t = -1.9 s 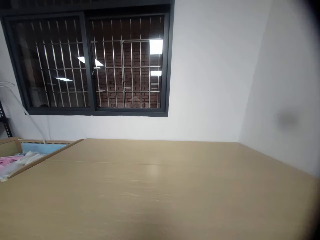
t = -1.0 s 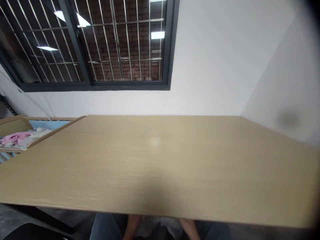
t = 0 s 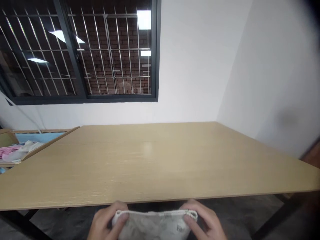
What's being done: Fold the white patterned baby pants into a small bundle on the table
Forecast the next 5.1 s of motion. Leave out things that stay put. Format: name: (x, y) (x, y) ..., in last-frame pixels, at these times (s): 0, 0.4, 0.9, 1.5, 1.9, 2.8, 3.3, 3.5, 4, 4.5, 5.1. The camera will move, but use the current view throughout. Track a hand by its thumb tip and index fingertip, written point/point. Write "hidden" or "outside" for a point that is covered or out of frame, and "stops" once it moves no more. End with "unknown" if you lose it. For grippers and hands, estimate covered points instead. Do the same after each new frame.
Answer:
white patterned baby pants: (154, 225) (150, 156) (150, 151) (149, 152) (150, 154) (135, 158) (130, 162) (132, 159) (133, 159) (134, 161) (140, 170)
left hand: (127, 210)/(125, 218) (129, 120)/(124, 129) (139, 140)/(138, 139) (176, 194)/(172, 177) (180, 205)/(176, 193) (121, 158)/(120, 158) unknown

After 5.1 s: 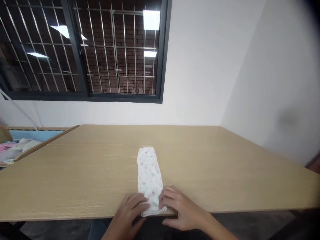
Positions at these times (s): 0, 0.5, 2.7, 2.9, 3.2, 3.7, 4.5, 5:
white patterned baby pants: (150, 180) (150, 181) (147, 178) (150, 181) (152, 170) (150, 159) (151, 163) (152, 163)
left hand: (141, 214)/(149, 205) (153, 221)/(153, 201) unknown
right hand: (165, 226)/(161, 210) (146, 179)/(139, 174) (158, 224)/(150, 208) (161, 214)/(158, 210) (162, 180)/(161, 182) (156, 147)/(158, 142) (151, 155)/(151, 149) (153, 156)/(152, 149)

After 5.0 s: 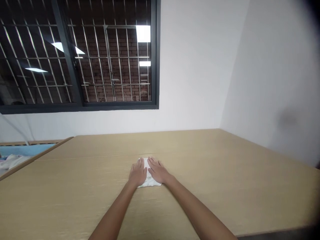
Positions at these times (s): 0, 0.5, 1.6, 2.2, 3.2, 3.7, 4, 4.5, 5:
left hand: (145, 167)/(142, 160) (147, 184)/(143, 176) (142, 168)/(144, 163) (147, 164)/(150, 164) (148, 170)/(147, 164) (144, 164)/(144, 159) (146, 165)/(148, 165) (149, 162)/(151, 167) (149, 161)/(150, 169)

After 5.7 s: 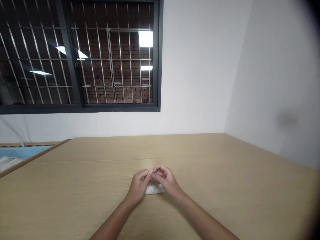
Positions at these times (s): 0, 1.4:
left hand: (152, 171)/(151, 182) (152, 175)/(153, 189)
right hand: (151, 173)/(154, 173) (150, 176)/(148, 178)

